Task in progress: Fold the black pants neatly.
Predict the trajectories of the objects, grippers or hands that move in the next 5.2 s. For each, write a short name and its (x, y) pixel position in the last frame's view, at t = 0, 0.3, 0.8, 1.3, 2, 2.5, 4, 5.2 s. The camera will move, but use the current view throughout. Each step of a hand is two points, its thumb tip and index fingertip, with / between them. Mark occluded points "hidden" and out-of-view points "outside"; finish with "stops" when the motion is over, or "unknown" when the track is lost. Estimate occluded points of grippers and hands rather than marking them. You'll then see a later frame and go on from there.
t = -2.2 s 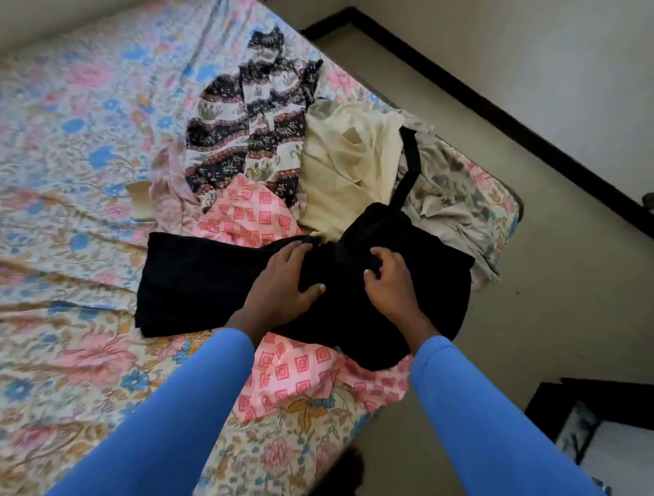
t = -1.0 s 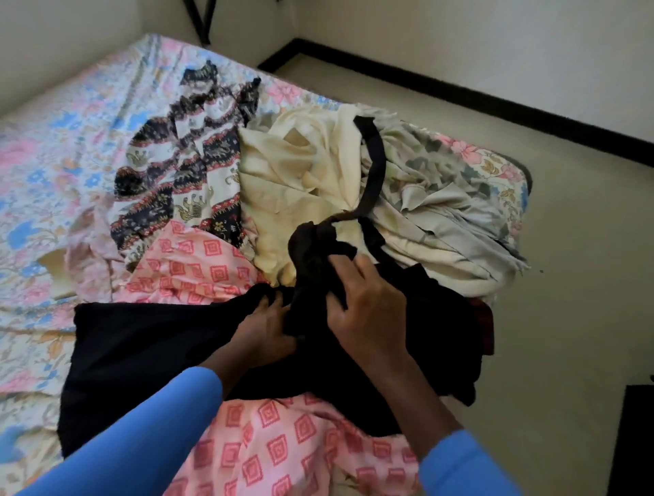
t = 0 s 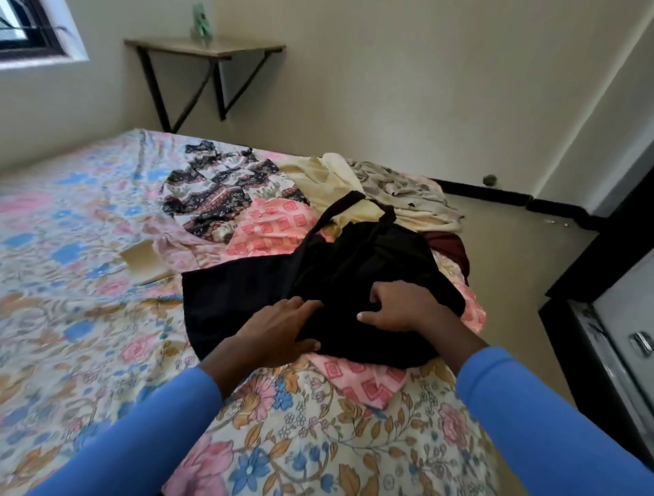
black pants: (332, 291) (325, 297) (329, 309) (331, 321) (327, 308) outside (335, 449) (309, 464)
left hand: (322, 341)/(323, 297) (309, 330)/(296, 317) (294, 341)/(297, 322) (317, 402)/(317, 362) (281, 300)/(266, 278) unknown
right hand: (354, 318)/(375, 304) (368, 331)/(370, 311) (436, 368)/(440, 346) (429, 392)/(418, 354) (397, 365)/(402, 338) unknown

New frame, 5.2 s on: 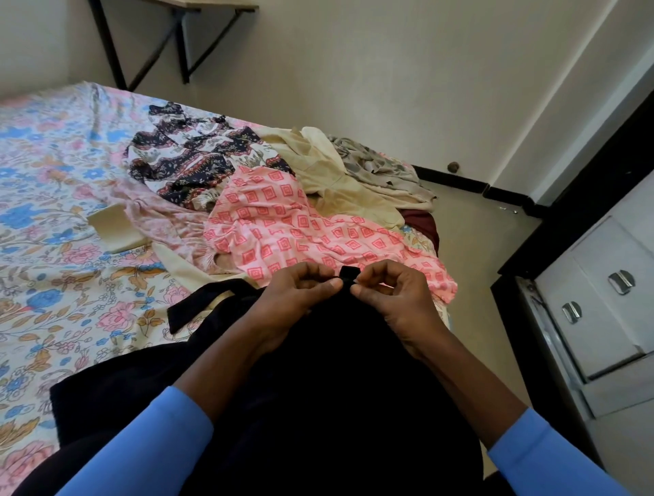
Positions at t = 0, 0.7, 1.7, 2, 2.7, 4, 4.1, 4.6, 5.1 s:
black pants: (317, 409) (298, 427) (286, 436) (283, 435) (313, 438) (485, 124) (473, 131) (444, 213) (452, 231)
left hand: (338, 282)/(336, 279) (292, 311)/(286, 306) (243, 280)/(251, 269) (290, 280)/(297, 275) (322, 277)/(327, 273) outside outside (500, 67)/outside (498, 94)/(493, 57)
right hand: (352, 291)/(360, 281) (361, 330)/(371, 314) (364, 404)/(353, 394) (328, 456)/(312, 412) (329, 284)/(325, 272) outside outside outside outside

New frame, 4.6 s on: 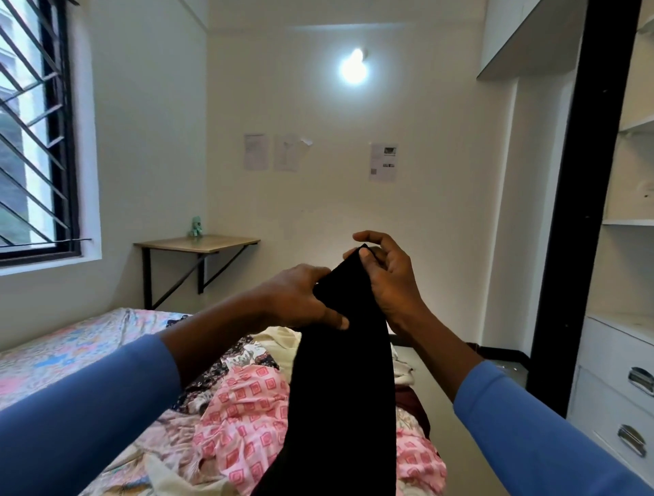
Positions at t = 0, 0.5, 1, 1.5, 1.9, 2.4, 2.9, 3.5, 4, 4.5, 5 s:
black pants: (342, 399) (349, 411) (272, 413) (302, 425) (300, 393) (315, 389) (344, 203) (372, 265) (313, 344) (356, 332) (340, 426)
left hand: (342, 324)/(339, 289) (345, 335)/(347, 313) (276, 287)/(290, 284) (332, 262)/(321, 283) (239, 272)/(267, 249) (251, 260)/(232, 256) (296, 7)/(298, 25) (311, 106)/(311, 116) (276, 197)/(265, 187) (273, 197)/(260, 209) (324, 286)/(306, 301)
right hand: (366, 251)/(356, 236) (374, 262)/(363, 247) (321, 315)/(325, 309) (319, 279)/(318, 272) (401, 281)/(371, 273) (401, 291)/(394, 280) (468, 15)/(457, 34) (495, 140)/(454, 144) (404, 266)/(414, 269) (462, 199)/(470, 214) (373, 311)/(382, 313)

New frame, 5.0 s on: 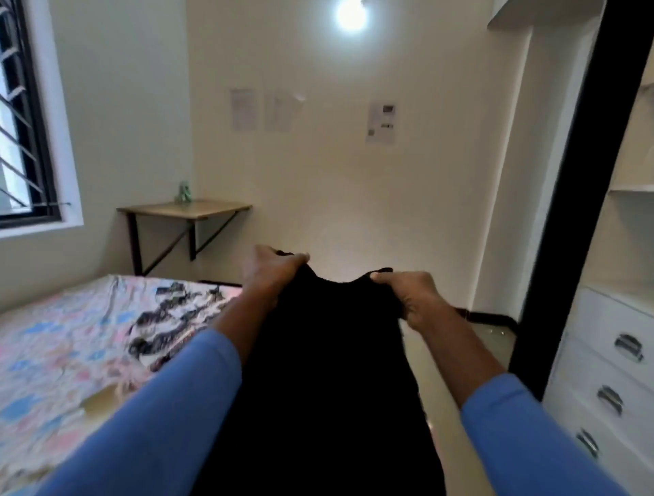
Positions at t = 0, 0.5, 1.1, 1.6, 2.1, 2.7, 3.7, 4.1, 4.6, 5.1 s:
black pants: (327, 399) outside outside (361, 386) (348, 231) (360, 183) (317, 414) (320, 426) (311, 438) outside
left hand: (312, 256)/(293, 271) (320, 406)/(328, 395) (347, 375)/(342, 363) (336, 254)/(332, 212) outside outside (287, 325)/(286, 327) (285, 373)/(290, 362) (250, 388)/(244, 390) outside
right hand: (365, 282)/(374, 284) (338, 414)/(342, 398) (362, 364)/(356, 348) (408, 207)/(393, 189) outside outside (349, 343)/(353, 338) (287, 418)/(298, 411) (249, 459)/(247, 446) outside

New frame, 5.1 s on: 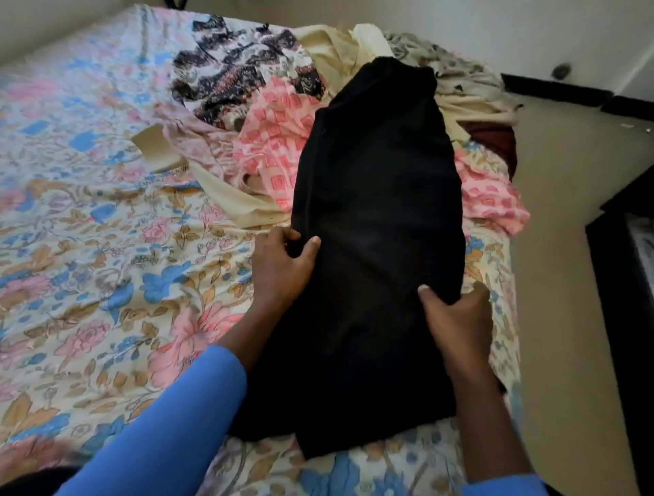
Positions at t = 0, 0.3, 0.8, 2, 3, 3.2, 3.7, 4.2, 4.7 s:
black pants: (373, 261) (363, 273) (360, 290) (341, 346) (354, 325) (352, 345) (329, 369) (337, 354) (343, 342)
left hand: (317, 244)/(298, 241) (313, 319)/(289, 301) (279, 338)/(277, 340) (224, 415)/(229, 363) (335, 384)/(325, 361) (364, 376)/(356, 369) (306, 403)/(311, 372) (332, 376)/(339, 382) (314, 355)/(326, 362)
right hand: (417, 290)/(445, 290) (408, 339)/(417, 324) (348, 409)/(360, 357) (378, 450)/(401, 401) (500, 343)/(507, 353) (506, 345)/(516, 350) (313, 424)/(338, 400) (393, 364)/(394, 361) (404, 339)/(390, 330)

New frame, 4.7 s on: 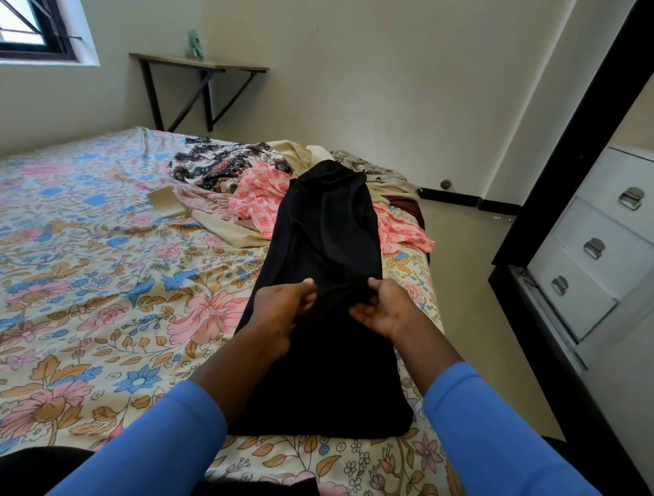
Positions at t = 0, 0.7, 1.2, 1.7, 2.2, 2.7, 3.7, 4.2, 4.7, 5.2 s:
black pants: (327, 286) (328, 292) (325, 294) (321, 305) (323, 304) (322, 315) (322, 312) (327, 264) (324, 255) (325, 245)
left hand: (312, 280)/(319, 289) (330, 278)/(338, 286) (283, 328)/(279, 322) (250, 368)/(241, 365) (253, 386)/(234, 378) (250, 391)/(234, 382) (263, 315)/(248, 311) (294, 193)/(283, 200) (284, 191)/(273, 201) (292, 170)/(279, 169)
right hand: (366, 283)/(356, 284) (360, 283)/(342, 290) (377, 330)/(372, 329) (381, 374)/(399, 349) (401, 376)/(413, 379) (398, 406)/(414, 396) (382, 339)/(413, 353) (375, 203)/(375, 211) (382, 209)/(380, 220) (372, 206)/(384, 206)

